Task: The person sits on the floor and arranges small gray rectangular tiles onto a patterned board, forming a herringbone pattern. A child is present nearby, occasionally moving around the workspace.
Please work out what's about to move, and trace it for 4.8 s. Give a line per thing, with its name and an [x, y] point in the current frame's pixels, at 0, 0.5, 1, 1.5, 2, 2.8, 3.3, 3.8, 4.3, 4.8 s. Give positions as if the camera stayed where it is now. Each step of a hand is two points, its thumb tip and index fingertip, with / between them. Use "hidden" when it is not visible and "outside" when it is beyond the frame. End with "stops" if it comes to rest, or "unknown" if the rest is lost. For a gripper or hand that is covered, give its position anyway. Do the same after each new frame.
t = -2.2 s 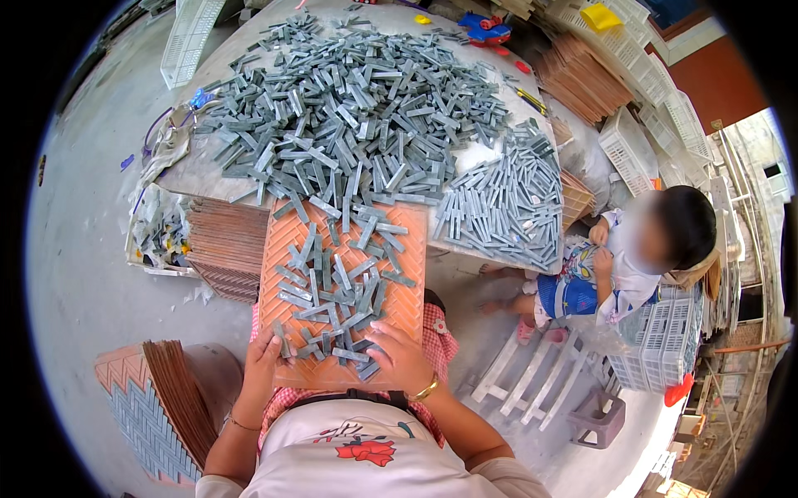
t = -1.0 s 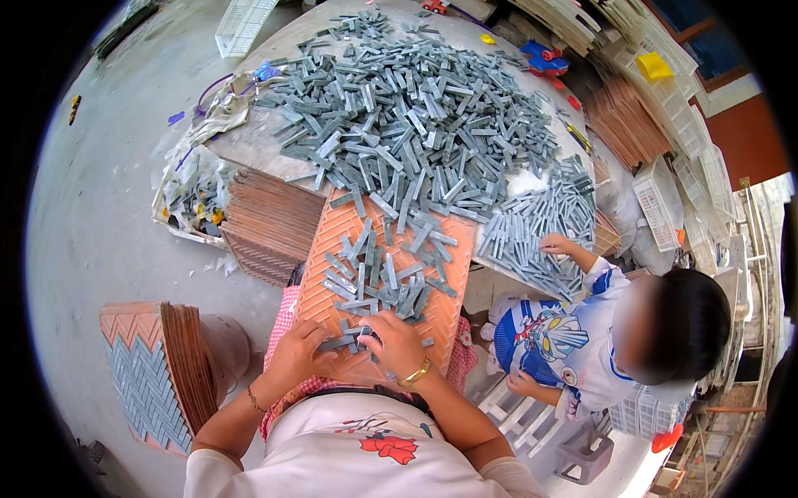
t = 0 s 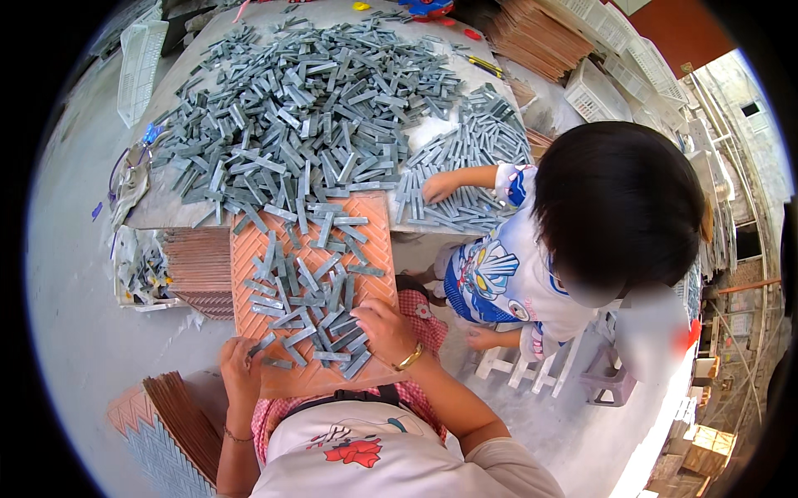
gray rectangular tile: hidden hidden hidden hidden [364, 337] [387, 344] [382, 347] [373, 351] [391, 336] [384, 341]
gray rectangular tile: hidden hidden hidden hidden [357, 362] [357, 362] [357, 362] [352, 367] [386, 352] [385, 352]
left hand: [260, 354]/[256, 344] [260, 367]/[254, 356] [253, 364]/[261, 360] [332, 362]/[337, 325] [279, 277]/[283, 242] [346, 372]/[344, 355] [343, 366]/[341, 355] [335, 363]/[334, 350] [346, 365]/[344, 354] [356, 361]/[351, 347]
right hand: [361, 324]/[356, 313] [368, 327]/[360, 318] [386, 322]/[383, 313] [363, 308]/[367, 283] [348, 275]/[342, 257] [397, 353]/[397, 345] [393, 355]/[391, 346] [373, 364]/[366, 357] [400, 346]/[399, 335] [395, 346]/[395, 340]

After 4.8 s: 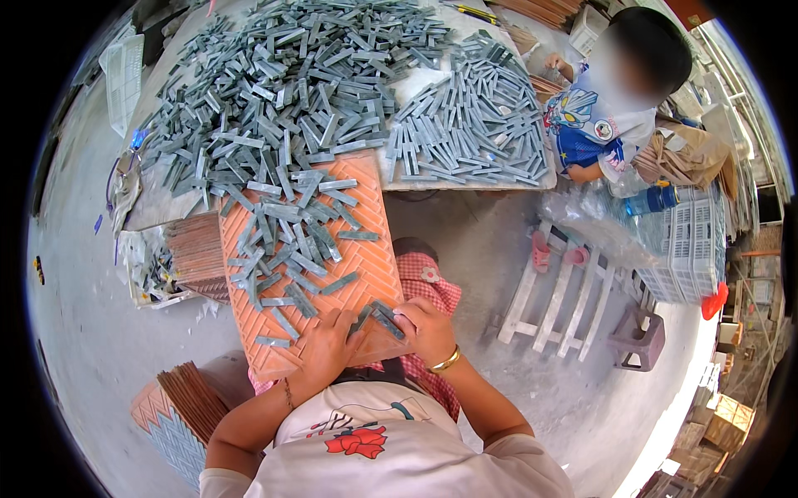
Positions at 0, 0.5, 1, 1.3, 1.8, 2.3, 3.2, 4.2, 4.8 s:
gray rectangular tile: [358, 235] [358, 235] [358, 235] [358, 235] [358, 244] [393, 301] hidden hidden hidden
gray rectangular tile: [339, 283] [339, 283] [339, 283] [339, 283] [345, 283] [357, 309] hidden hidden hidden
left hand: [359, 336]/[353, 321] [352, 329]/[346, 319] [350, 333]/[347, 324] [357, 339]/[355, 325] [337, 300]/[333, 285] [352, 322]/[346, 311] [354, 321]/[361, 295] [334, 268]/[331, 246] [338, 310]/[341, 295]
right hand: [399, 317]/[399, 310] [397, 331]/[397, 319] [394, 329]/[394, 321] [398, 290]/[399, 279] [371, 252]/[374, 238] [402, 315]/[404, 300] [377, 281]/[378, 270] [395, 296]/[396, 284] [390, 290]/[393, 277]

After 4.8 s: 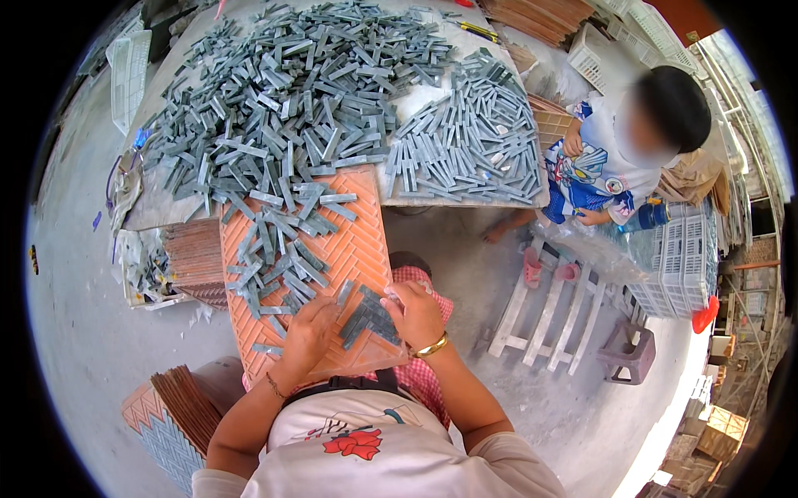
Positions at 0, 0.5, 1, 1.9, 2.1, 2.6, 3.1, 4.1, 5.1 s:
left hand: [334, 320]/[337, 306] [338, 322]/[339, 308] [341, 319]/[347, 305] [300, 255]/[308, 247] [304, 256]/[305, 246] [338, 297]/[336, 291] [345, 301]/[341, 296] [317, 266]/[316, 244] [341, 279]/[339, 272]
right hand: [385, 303]/[388, 290] [384, 303]/[387, 291] [383, 300]/[385, 291] [385, 282]/[385, 274] [392, 292]/[389, 283] [379, 284]/[380, 278] [377, 279]/[378, 274] [352, 223]/[356, 211] [380, 274]/[380, 267]

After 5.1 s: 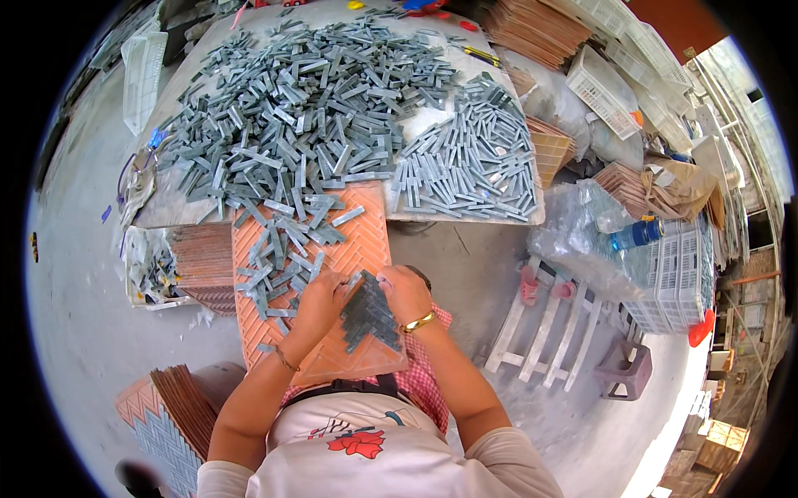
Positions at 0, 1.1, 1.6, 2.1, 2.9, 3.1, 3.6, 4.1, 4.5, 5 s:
gray rectangular tile: [348, 215] [348, 215] [348, 215] [348, 215] [347, 215] [354, 218] [377, 261] stops
gray rectangular tile: hidden hidden hidden hidden hidden hidden [342, 239] [324, 284] [338, 268] [342, 275]
left hand: [345, 287]/[344, 281] [334, 290]/[330, 280] [335, 293]/[325, 280] [341, 287]/[336, 280] [328, 248]/[333, 233] [321, 243]/[329, 231] [340, 243]/[344, 234] [322, 276]/[329, 258] [338, 273]/[336, 246] [336, 289]/[334, 272]
right hand: [382, 285]/[383, 278] [352, 264]/[350, 252] [373, 263]/[375, 250] [388, 287]/[387, 272] [359, 221]/[359, 209] [364, 227]/[367, 216] [382, 269]/[384, 257] [380, 261]/[384, 256] [380, 259]/[387, 250] [391, 281]/[396, 275]

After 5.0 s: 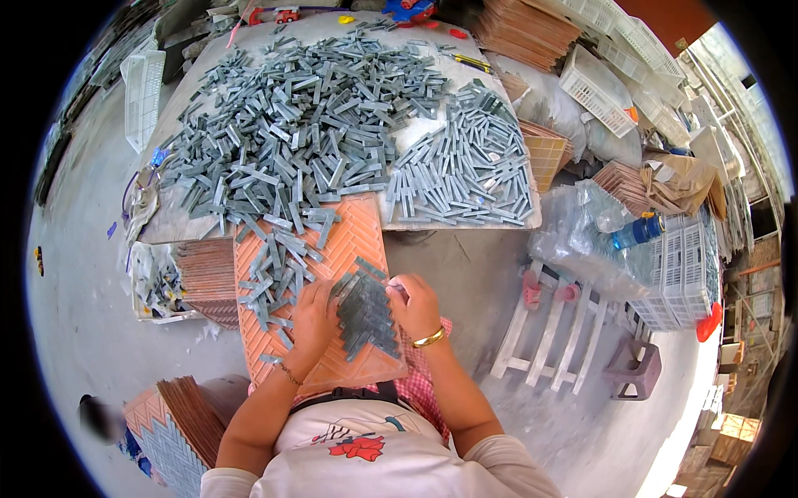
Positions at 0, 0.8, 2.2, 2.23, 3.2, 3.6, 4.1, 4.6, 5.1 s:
left hand: [336, 300]/[333, 283] [343, 290]/[341, 278] [338, 275]/[331, 267] [339, 276]/[331, 267] [338, 273]/[341, 262] [346, 274]/[345, 258] [340, 268]/[339, 254] [333, 234]/[332, 244] [338, 250]/[335, 242]
right hand: [389, 290]/[394, 284] [380, 257]/[382, 250] [380, 261]/[382, 256] [381, 260]/[382, 255] [374, 260]/[373, 256] [365, 246]/[368, 243] [349, 235]/[347, 223] [349, 235]/[355, 220] [378, 248]/[380, 247]

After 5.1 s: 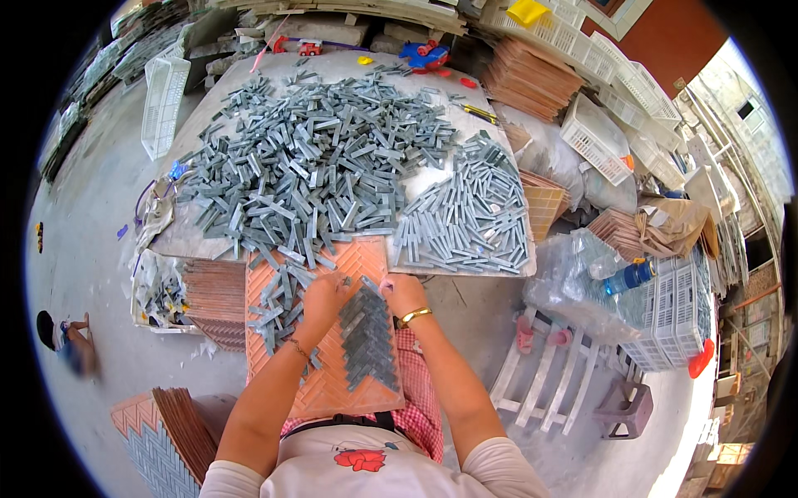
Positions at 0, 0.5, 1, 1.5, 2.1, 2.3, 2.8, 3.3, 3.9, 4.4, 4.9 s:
gray rectangular tile: hidden hidden hidden hidden hidden hidden [367, 243] [393, 267] [357, 261] [364, 248] [375, 276]
left hand: [344, 287]/[342, 280] [342, 305]/[345, 291] [344, 304]/[349, 289] [346, 307]/[351, 296] [347, 306]/[347, 292] [347, 306]/[347, 297] [351, 305]/[351, 296] [351, 304]/[350, 296] [280, 296]/[290, 305] [153, 283]/[157, 280] [223, 352]/[226, 346]
right hand: [381, 289]/[383, 287] [377, 291]/[377, 285] [373, 290]/[377, 284] [385, 290]/[384, 286] [365, 286]/[368, 283] [360, 277]/[363, 273] [370, 255]/[367, 243] [396, 274]/[390, 270] [344, 269]/[349, 262] [366, 259]/[370, 248] [383, 284]/[384, 276]

